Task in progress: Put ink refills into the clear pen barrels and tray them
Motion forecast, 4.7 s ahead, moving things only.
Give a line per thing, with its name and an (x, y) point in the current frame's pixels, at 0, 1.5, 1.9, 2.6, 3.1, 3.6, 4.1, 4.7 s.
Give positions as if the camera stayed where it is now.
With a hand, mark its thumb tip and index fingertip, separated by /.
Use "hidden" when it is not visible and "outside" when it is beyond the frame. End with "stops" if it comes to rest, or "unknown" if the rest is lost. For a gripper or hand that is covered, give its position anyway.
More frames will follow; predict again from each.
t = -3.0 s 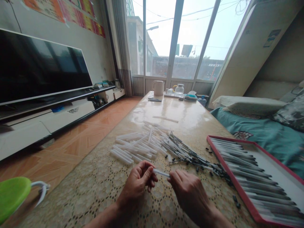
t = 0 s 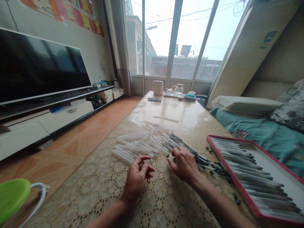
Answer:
clear pen barrel: hidden (152, 164) (149, 163) (144, 160) (148, 162) (148, 161) (153, 164) (153, 165)
thin ink refill: hidden hidden (186, 151) (169, 165) (164, 165) hidden hidden hidden
left hand: (151, 160)/(151, 159) (156, 164)/(158, 163) (153, 163)/(156, 162) (147, 159)/(150, 159) (152, 161)/(155, 162) (148, 160)/(151, 158) (156, 164)/(158, 163) (157, 164)/(160, 165)
right hand: (171, 157)/(174, 157) (195, 163)/(192, 162) (204, 162)/(200, 164) (184, 171)/(181, 174) (180, 172)/(177, 173) (189, 163)/(187, 161) (173, 169)/(171, 167) (171, 170)/(171, 169)

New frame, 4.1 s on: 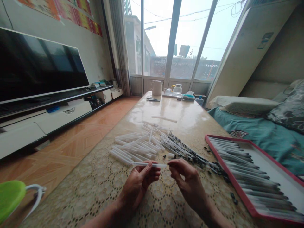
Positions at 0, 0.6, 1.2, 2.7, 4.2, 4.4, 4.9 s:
clear pen barrel: (150, 165) (151, 166) (151, 166) (153, 168) (178, 148) stops
small black pen tip: (169, 166) (168, 168) (169, 170) (171, 173) hidden hidden hidden
left hand: (153, 164)/(156, 164) (155, 165)/(158, 165) (156, 166)/(159, 166) (157, 167)/(160, 168) (165, 150)/(168, 153) (166, 149)/(168, 151) (163, 152)/(166, 156)
right hand: (171, 169)/(168, 168) (169, 171)/(168, 170) (170, 170)/(169, 176) (171, 171)/(172, 184) (186, 159)/(184, 163) stops

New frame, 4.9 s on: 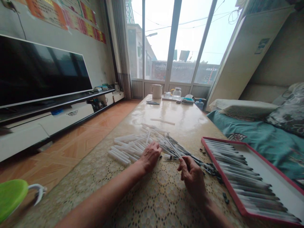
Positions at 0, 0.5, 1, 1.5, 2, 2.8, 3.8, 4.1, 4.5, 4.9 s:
clear pen barrel: (174, 149) (164, 162) (161, 168) (159, 172) (160, 179) (247, 174) hidden hidden hidden hidden
left hand: (159, 153)/(162, 157) (145, 155)/(144, 155) (143, 160)/(141, 163) (150, 166)/(147, 171) (153, 174)/(153, 176) (153, 166)/(152, 162) (140, 158)/(139, 157) stops
right hand: (180, 159)/(179, 163) (176, 170)/(176, 173) (173, 176)/(173, 179) (166, 176)/(168, 181) (164, 180)/(167, 193) (251, 175)/(245, 172) (172, 153)/(170, 155) (156, 155)/(157, 153) (165, 154)/(163, 154) (155, 152)/(155, 153)

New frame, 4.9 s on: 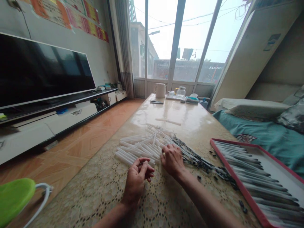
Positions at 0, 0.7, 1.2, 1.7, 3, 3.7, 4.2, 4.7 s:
clear pen barrel: hidden (157, 168) (154, 166) (141, 159) (153, 164) (156, 168) (157, 168) (159, 170)
small black pen tip: hidden hidden hidden hidden hidden (184, 168) (176, 173) (177, 175)
left hand: (150, 160)/(149, 161) (160, 169)/(163, 168) (156, 166)/(159, 166) (141, 159)/(142, 159) (154, 165)/(155, 164) (158, 168)/(158, 166) (159, 169)/(159, 167) (161, 170)/(162, 169)
right hand: (163, 154)/(162, 154) (181, 171)/(178, 171) (199, 164)/(198, 166) (189, 168)/(188, 172) (189, 168)/(186, 173) (186, 172)/(184, 173) (175, 176)/(176, 176) (177, 170)/(175, 180)

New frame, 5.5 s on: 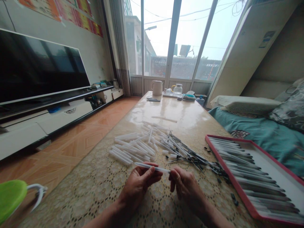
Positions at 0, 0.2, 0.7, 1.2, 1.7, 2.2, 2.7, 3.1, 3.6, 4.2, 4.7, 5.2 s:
clear pen barrel: (152, 167) (153, 167) (153, 168) (153, 168) (155, 171) (178, 149) (175, 151) (168, 168) (164, 173) (164, 178) (166, 178) (235, 150)
small clear end plug: hidden hidden hidden hidden hidden hidden hidden (151, 164) (153, 171) hidden hidden hidden
left hand: (155, 168)/(156, 166) (155, 168)/(156, 166) (155, 167)/(156, 166) (155, 168)/(156, 167) (163, 176)/(163, 167) (159, 159)/(165, 159) (158, 147)/(161, 148) (151, 167)/(152, 167) (154, 169)/(156, 171) (157, 175)/(156, 175) (160, 177)/(160, 175) (156, 165)/(153, 158)
right hand: (171, 171)/(171, 182) (170, 171)/(171, 180) (171, 171)/(171, 182) (170, 171)/(170, 178) (167, 178)/(164, 178) (182, 162)/(179, 164) (182, 164)/(180, 163) (181, 176)/(178, 177) (175, 178)/(173, 179) (171, 183)/(174, 190) (171, 180)/(174, 194) (239, 156)/(234, 153)

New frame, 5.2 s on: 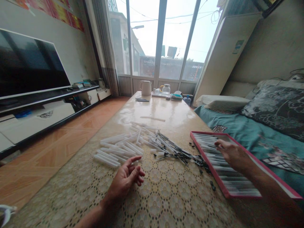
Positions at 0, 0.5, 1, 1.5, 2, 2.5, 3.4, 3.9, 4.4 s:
clear pen barrel: hidden hidden hidden hidden hidden hidden (131, 165) (131, 166) (124, 162)
thin ink refill: hidden hidden hidden hidden hidden hidden hidden (171, 161) (148, 159)
left hand: (142, 165)/(141, 158) (143, 166)/(143, 160) (142, 166)/(142, 162) (143, 167)/(143, 163) (125, 158)/(124, 155) (124, 158)/(124, 157) (137, 165)/(138, 164) (137, 165)/(135, 165) (127, 163)/(128, 160)
right hand: (217, 148)/(213, 146) (217, 151)/(213, 147) (216, 151)/(210, 146) (211, 150)/(207, 147) (160, 152)/(158, 151) (147, 155)/(147, 156) (182, 157)/(183, 160) (159, 162)/(161, 165) (160, 160)/(158, 160)

